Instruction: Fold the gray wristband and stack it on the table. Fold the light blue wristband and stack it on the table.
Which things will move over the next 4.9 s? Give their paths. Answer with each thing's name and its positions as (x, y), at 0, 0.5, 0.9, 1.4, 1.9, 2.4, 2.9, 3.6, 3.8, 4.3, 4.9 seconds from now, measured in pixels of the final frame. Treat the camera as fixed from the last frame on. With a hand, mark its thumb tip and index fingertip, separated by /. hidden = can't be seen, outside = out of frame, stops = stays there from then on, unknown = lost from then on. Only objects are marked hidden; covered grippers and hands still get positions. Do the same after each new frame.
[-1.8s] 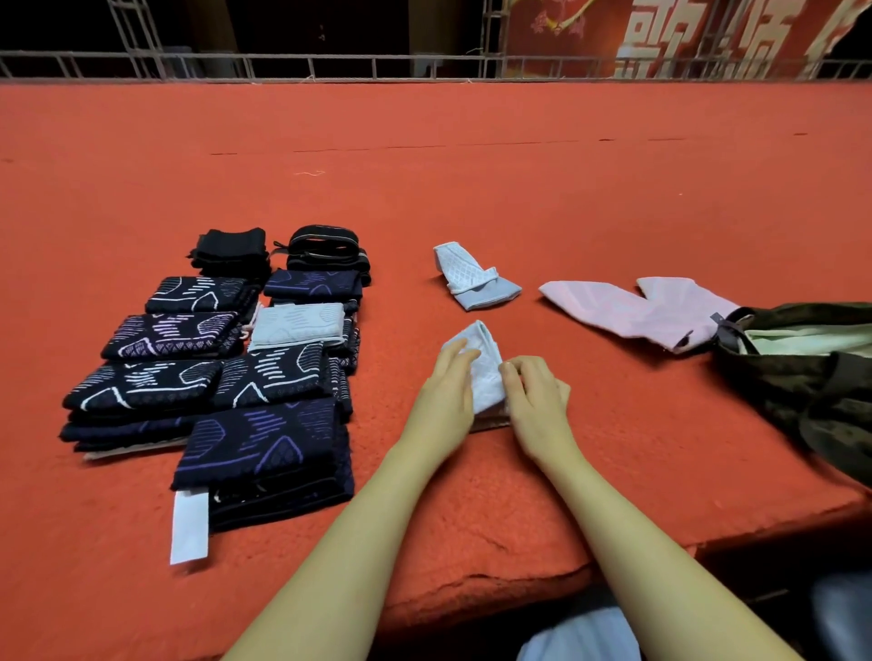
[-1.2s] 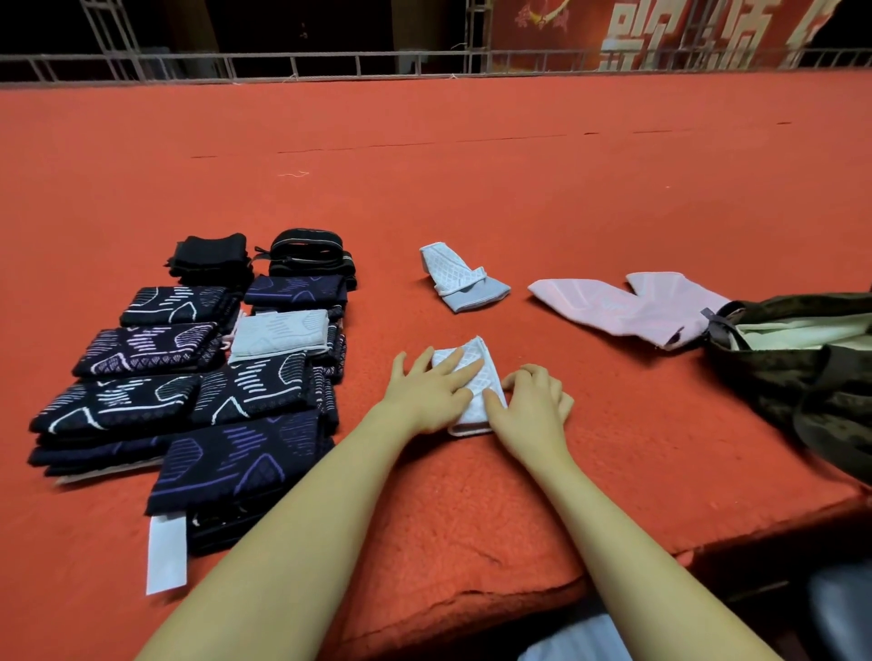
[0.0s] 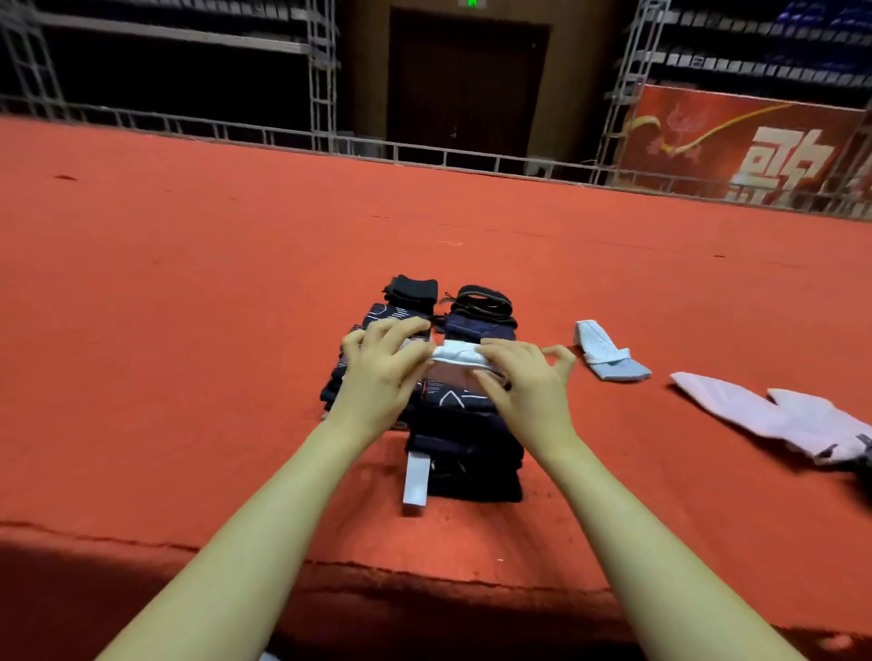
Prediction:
light gray wristband: (454, 360) (354, 391) (353, 441) (348, 443) (360, 442) (337, 445) stops
light blue wristband: (606, 353) (606, 353) (606, 353) (606, 353) (606, 353) (606, 353) (606, 353) (599, 348) (599, 353) (623, 400) (635, 442)
left hand: (430, 354)/(433, 351) (330, 389)/(329, 384) (341, 472)/(335, 444) (356, 458)/(345, 465) (363, 471)/(363, 455) (459, 408)/(453, 400) (598, 383)/(592, 365) (602, 365)/(594, 359) (601, 364)/(594, 368) (621, 419)/(613, 427) (613, 432)/(629, 426)
right hand: (473, 366)/(474, 351) (376, 390)/(377, 390) (357, 469)/(373, 438) (376, 476)/(389, 469) (381, 462)/(396, 467) (499, 399)/(490, 395) (622, 384)/(615, 373) (625, 362)/(622, 342) (621, 367)/(615, 359) (638, 420)/(630, 418) (637, 408)/(645, 386)

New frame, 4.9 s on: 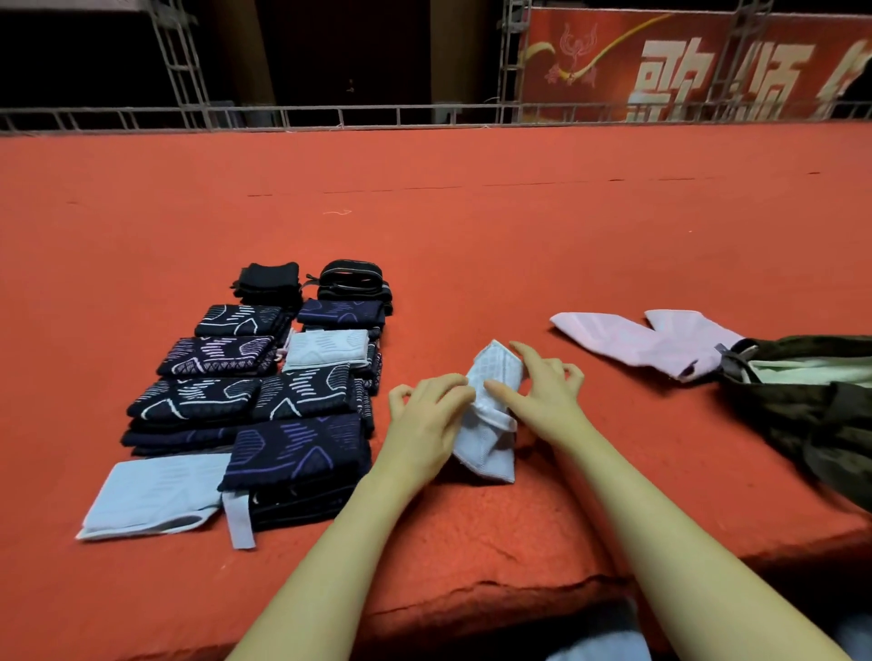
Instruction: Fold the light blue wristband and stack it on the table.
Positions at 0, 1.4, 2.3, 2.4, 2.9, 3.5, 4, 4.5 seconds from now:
light blue wristband: (489, 412) (506, 422) (505, 404) (504, 396) (501, 381) (511, 384) (507, 374) (496, 376)
left hand: (460, 408)/(476, 398) (467, 381)/(480, 374) (481, 392)/(484, 399) (479, 390)/(483, 395) (491, 400)/(491, 394) (498, 399)/(500, 395) (464, 382)/(470, 379) (444, 376)/(448, 373)
right hand: (484, 375)/(502, 344) (552, 374)/(549, 385) (541, 379)/(546, 380) (539, 368)/(545, 372) (522, 372)/(510, 373) (533, 382)/(513, 375) (553, 351)/(543, 352) (534, 357)/(537, 356)

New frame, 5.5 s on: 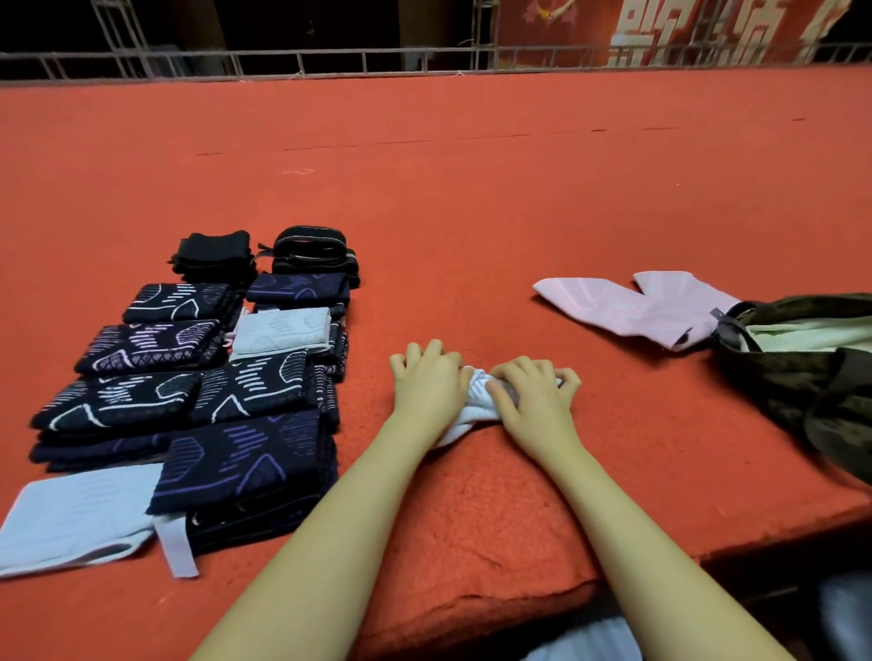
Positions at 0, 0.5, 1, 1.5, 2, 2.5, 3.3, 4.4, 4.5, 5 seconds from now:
light blue wristband: (478, 398) (468, 397) (449, 368) (481, 370) (467, 386) (466, 388) (437, 391) (477, 381) (478, 381) (392, 347)
left hand: (466, 360)/(455, 360) (430, 346)/(424, 346) (371, 312)/(362, 313) (461, 408)/(458, 381) (461, 428)/(439, 445) (503, 397)/(511, 366) (409, 433)/(390, 403) (468, 395)/(481, 357) (467, 389)/(481, 353) (356, 343)/(369, 301)
right hand: (491, 380)/(487, 383) (494, 400)/(499, 398) (519, 372)/(517, 375) (503, 407)/(508, 383) (525, 390)/(527, 385) (537, 396)/(561, 383) (446, 406)/(446, 390) (503, 389)/(509, 386) (499, 390)/(506, 389) (390, 359)/(394, 349)

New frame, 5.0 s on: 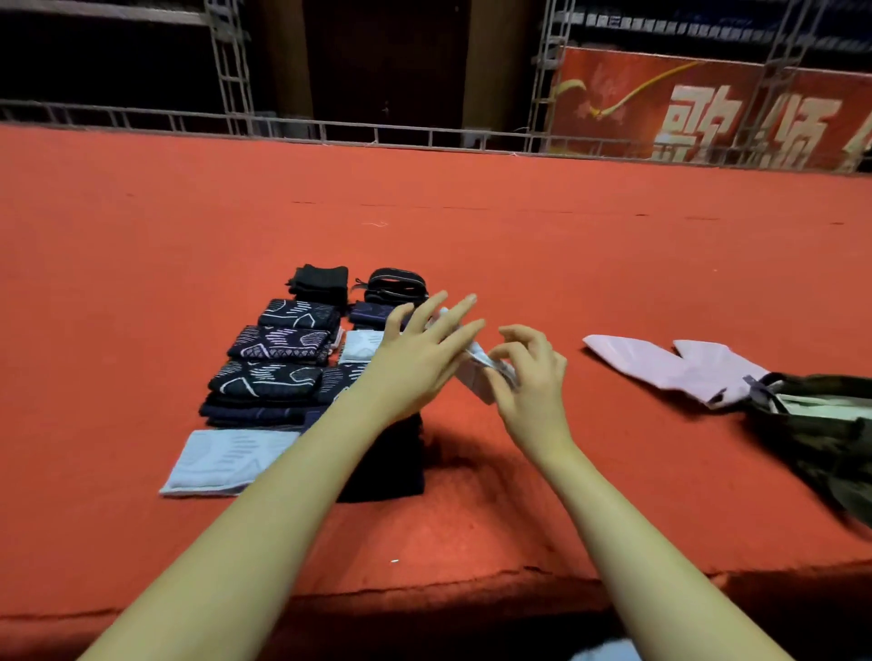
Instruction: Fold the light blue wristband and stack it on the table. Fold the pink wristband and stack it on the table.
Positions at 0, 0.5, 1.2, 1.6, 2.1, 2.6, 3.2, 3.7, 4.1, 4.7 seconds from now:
light blue wristband: (476, 365) (292, 391) (273, 438) (226, 453) stops
pink wristband: (654, 365) (654, 365) (654, 365) (654, 365) (650, 364) (637, 370) (564, 403) (548, 408) (545, 411) (538, 409)
left hand: (462, 353)/(472, 325) (241, 398)/(244, 390) (227, 476)/(239, 450) (410, 401)/(413, 396) (574, 369)/(572, 351) (583, 372)/(586, 347) (532, 430)/(515, 443) (571, 411)/(570, 390) (586, 423)/(591, 396) (510, 398)/(484, 390)
right hand: (487, 367)/(489, 361) (279, 397)/(282, 396) (266, 451)/(267, 441) (457, 384)/(448, 379) (616, 391)/(629, 367) (617, 370)/(611, 377) (561, 419)/(551, 424) (610, 414)/(636, 413) (618, 416)/(621, 404) (583, 391)/(580, 392)

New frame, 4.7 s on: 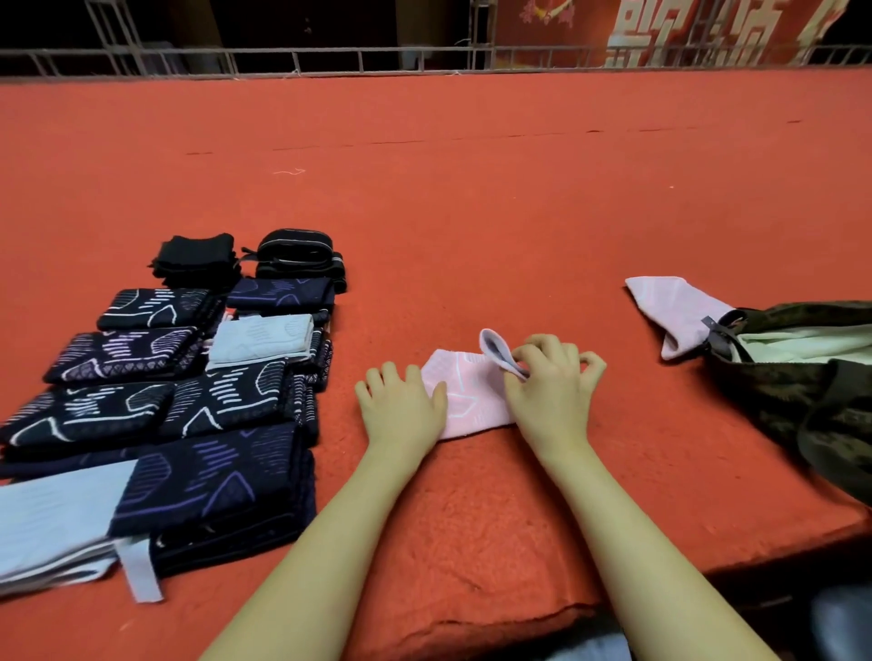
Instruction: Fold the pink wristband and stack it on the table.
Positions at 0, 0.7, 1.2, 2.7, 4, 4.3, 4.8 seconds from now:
pink wristband: (470, 390) (449, 377) (496, 371) (182, 378) (42, 499) stops
pink wristband: (677, 311) (677, 311) (677, 311) (677, 311) (677, 311) (677, 311) (684, 293)
left hand: (435, 382)/(404, 374) (419, 371)/(411, 322) (491, 367)/(499, 352) (141, 390)/(135, 386) (307, 388)/(318, 369) (511, 338)/(514, 312) (611, 304)/(616, 284)
right hand: (517, 368)/(513, 368) (459, 376)/(466, 340) (533, 359)/(523, 361) (204, 382)/(185, 357) (375, 372)/(367, 362) (561, 339)/(557, 322) (666, 317)/(663, 315)

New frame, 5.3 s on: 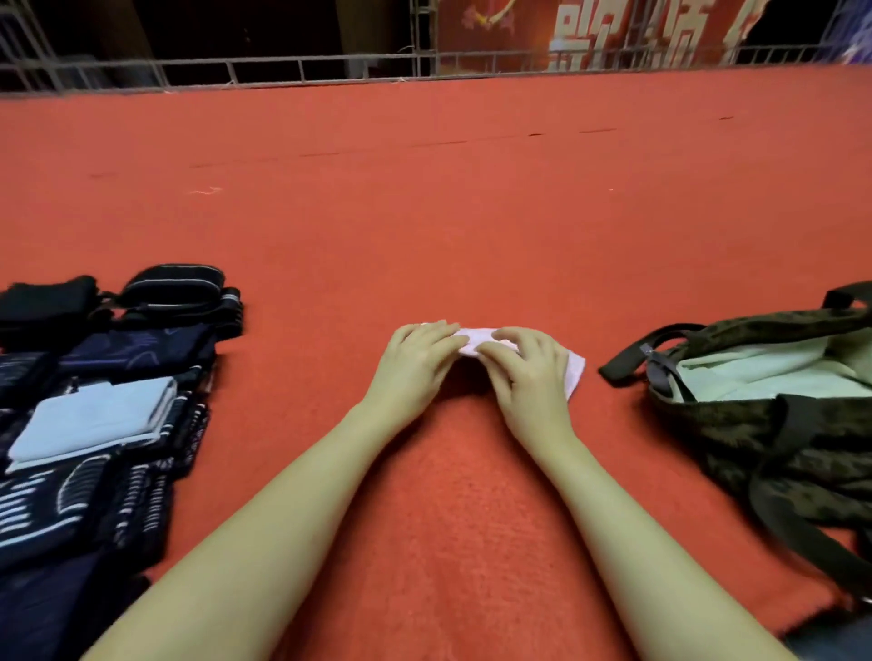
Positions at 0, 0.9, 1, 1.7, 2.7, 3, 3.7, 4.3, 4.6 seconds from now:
pink wristband: (511, 348) (326, 498) (334, 490) (317, 500) (337, 494) (344, 486) outside outside outside
left hand: (453, 355)/(458, 351) (333, 512)/(323, 487) (360, 507)/(353, 455) (297, 491)/(269, 440) (337, 481)/(346, 439) (340, 493)/(362, 436) outside outside outside
right hand: (485, 353)/(480, 350) (438, 473)/(461, 460) (435, 479)/(478, 461) (350, 492)/(353, 470) (379, 495)/(390, 428) (385, 481)/(397, 466) outside outside outside

